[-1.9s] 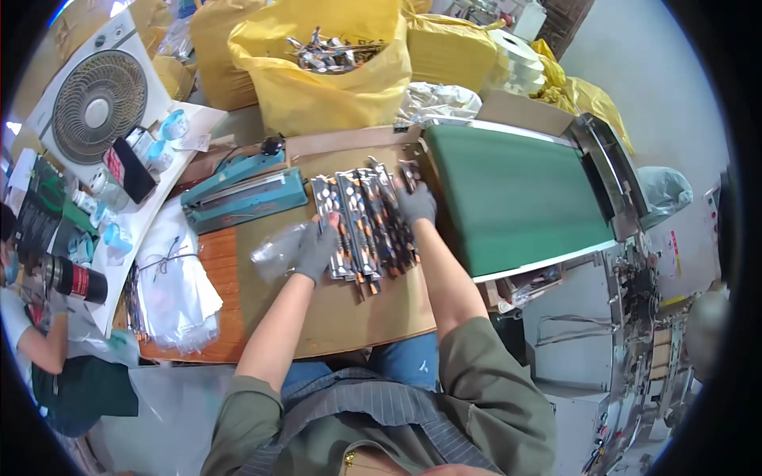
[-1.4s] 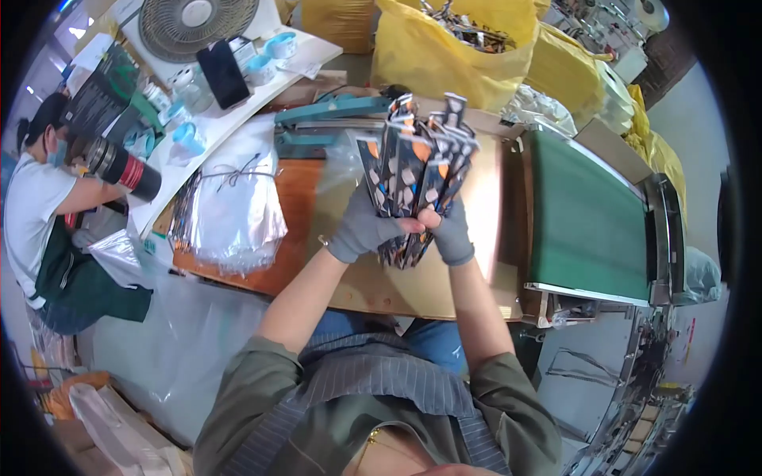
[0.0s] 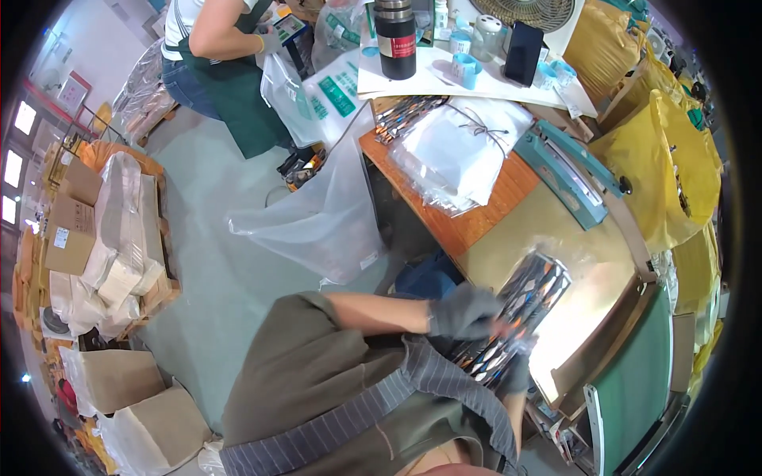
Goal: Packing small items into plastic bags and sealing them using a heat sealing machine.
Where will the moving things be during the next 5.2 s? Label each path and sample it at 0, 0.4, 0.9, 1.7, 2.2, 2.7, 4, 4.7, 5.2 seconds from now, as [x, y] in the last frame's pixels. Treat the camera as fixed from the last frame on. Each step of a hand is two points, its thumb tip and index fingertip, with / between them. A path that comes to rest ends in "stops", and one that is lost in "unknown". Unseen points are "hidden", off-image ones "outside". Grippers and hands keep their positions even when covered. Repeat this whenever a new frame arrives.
bundle of patterned stick packets: [512, 319] [536, 312] [597, 267] [540, 249] [539, 215] [534, 216] [574, 249] stops
small clear plastic bag: [533, 288] [536, 312] [596, 268] [547, 242] [540, 213] [535, 215] [574, 249] stops
small clear plastic bag: hidden hidden hidden hidden hidden hidden [527, 280] [526, 207] [523, 208]
left hand: [501, 333]/[485, 320] [567, 260]/[565, 249] [604, 221]/[594, 224] [560, 239]/[558, 229] [550, 198]/[546, 197] [536, 199]/[526, 201] [560, 260]/[567, 251] [547, 238]/[545, 209] [549, 238]/[547, 210]
right hand: [527, 334]/[511, 323] [591, 295]/[591, 294] [640, 282]/[640, 281] [620, 201]/[624, 210] [606, 190]/[607, 197] [598, 208]/[606, 211] [540, 292]/[552, 282] [507, 312]/[537, 305] [510, 313]/[540, 307]

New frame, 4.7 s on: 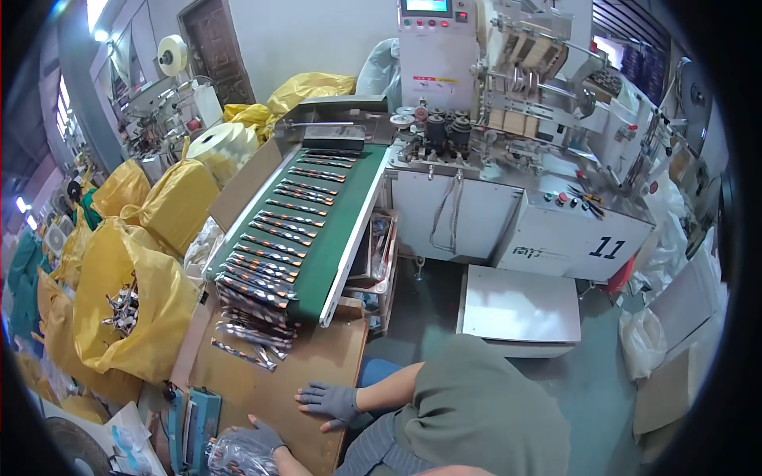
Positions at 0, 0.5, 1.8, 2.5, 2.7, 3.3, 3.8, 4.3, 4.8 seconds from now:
right hand: [326, 429]/[302, 405] [325, 427]/[301, 403] [324, 427]/[301, 403] [324, 425]/[301, 402] [324, 424]/[301, 402] [323, 425]/[301, 403] [325, 425]/[302, 401] [324, 425]/[302, 403] [266, 361]/[256, 332]

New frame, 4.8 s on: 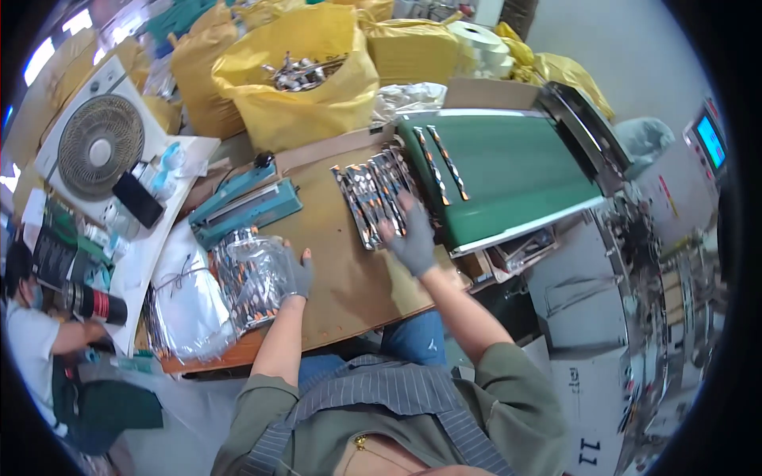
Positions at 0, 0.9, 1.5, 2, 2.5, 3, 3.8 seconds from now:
bundle of patterned stick packets: [379, 196] [362, 231] [325, 251] [351, 344] [347, 334] [332, 265] [319, 236]
small clear plastic bag: [264, 264] [305, 237] [250, 253] [299, 313] [289, 285] [323, 279] [306, 248]
left hand: [307, 252]/[284, 242] [333, 203]/[334, 209] [327, 285]/[298, 233] [281, 311]/[310, 294] [294, 337]/[296, 339] [290, 252]/[285, 251] [255, 228]/[263, 227]
right hand: [380, 230]/[399, 202] [347, 198]/[360, 200] [309, 283]/[305, 212] [294, 296]/[271, 295] [343, 289]/[309, 297] [344, 241]/[342, 237] [358, 189]/[360, 186]

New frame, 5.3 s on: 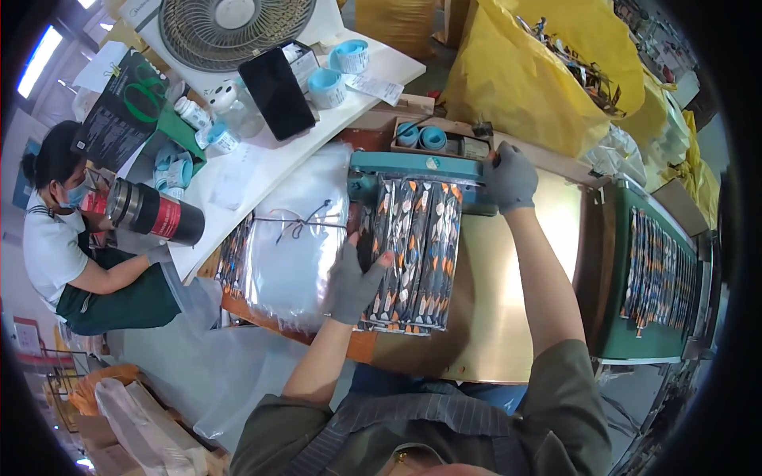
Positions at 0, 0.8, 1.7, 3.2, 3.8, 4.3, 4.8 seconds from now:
bundle of patterned stick packets: hidden [324, 417] [278, 404] hidden hidden hidden hidden
small clear plastic bag: hidden [324, 417] [278, 404] hidden hidden hidden hidden
bundle of patterned stick packets: [412, 252] [346, 369] [294, 387] hidden hidden hidden hidden
small clear plastic bag: [412, 248] [346, 369] [294, 387] hidden hidden hidden hidden
small clear plastic bag: hidden hidden hidden [392, 310] [423, 351] [402, 274] [400, 272]
large translucent plastic sack: [244, 381] [244, 381] [274, 401] [249, 396] stops
left hand: [387, 253]/[355, 231] [305, 376]/[299, 351] [219, 432]/[236, 444] [387, 325]/[395, 326] [429, 348]/[438, 316] [463, 289]/[440, 257] [462, 286]/[440, 256]
right hand: [492, 152]/[501, 159] [389, 366]/[370, 347] [301, 359]/[284, 352] [461, 344]/[472, 315] [478, 332]/[489, 304] [473, 341]/[490, 312] [472, 341]/[491, 312]

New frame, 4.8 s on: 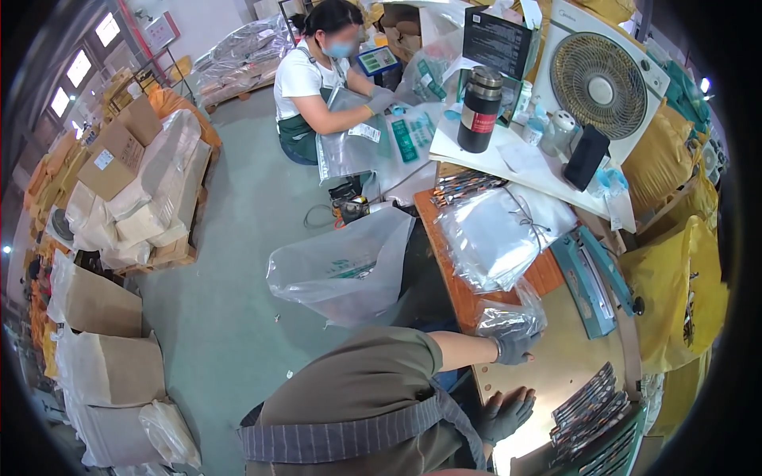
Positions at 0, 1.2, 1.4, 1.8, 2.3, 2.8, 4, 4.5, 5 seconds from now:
bundle of patterned stick packets: [591, 413] [591, 413] [591, 413] [574, 396] [589, 377] [533, 406] [582, 373] [583, 383] [595, 360]
small clear plastic bag: [512, 312] [513, 313] [520, 319] [555, 328] [604, 339] hidden [583, 380] [585, 386] [604, 361]
left hand: [530, 359]/[540, 329] [521, 349]/[532, 321] [525, 353]/[537, 327] [571, 356]/[568, 336] [594, 381]/[596, 360] [545, 405]/[564, 394] [589, 340]/[588, 333] [617, 335]/[609, 334] [601, 367]/[628, 326]
right hand: [502, 395]/[528, 390] [507, 394]/[533, 392] [584, 407]/[607, 413] [596, 399]/[602, 424] [592, 384]/[600, 373] [570, 388]/[600, 367] [601, 402]/[604, 401] [620, 408]/[621, 404] [625, 364]/[615, 376]

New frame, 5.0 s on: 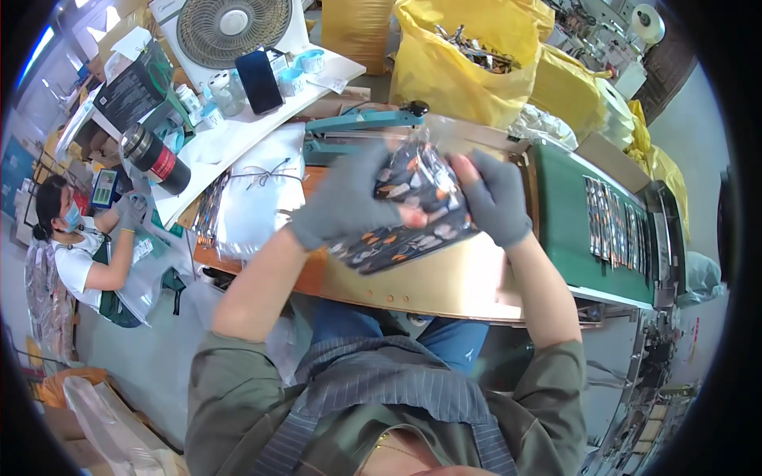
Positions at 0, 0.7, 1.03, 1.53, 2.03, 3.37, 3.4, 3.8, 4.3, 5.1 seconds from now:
bundle of patterned stick packets: [402, 208] [368, 192] [371, 193] [352, 208] stops
small clear plastic bag: [405, 202] [368, 187] [371, 190] [352, 208] stops
bundle of patterned stick packets: hidden [583, 188] [583, 188] [583, 188] [583, 188] [487, 211] [476, 207] [491, 206] [493, 210] [443, 216]
small clear plastic bag: hidden hidden hidden [263, 220] [382, 241] [368, 202] [367, 201] [376, 213] [385, 213] [387, 209]
left hand: [421, 201]/[406, 144] [367, 174]/[364, 176] [363, 190]/[362, 194] [256, 221]/[249, 219] [373, 231]/[380, 233] [418, 217]/[402, 196] [418, 214]/[403, 193] [432, 220]/[413, 193] [443, 219]/[420, 191] [453, 194]/[439, 189]
right hand: [451, 165]/[459, 181] [415, 120]/[421, 123] [414, 123]/[422, 124] [421, 290]/[436, 263] [399, 242]/[407, 240] [493, 201]/[505, 196] [493, 196]/[506, 189] [618, 235]/[629, 242] [598, 236]/[601, 221] [450, 194]/[439, 195]

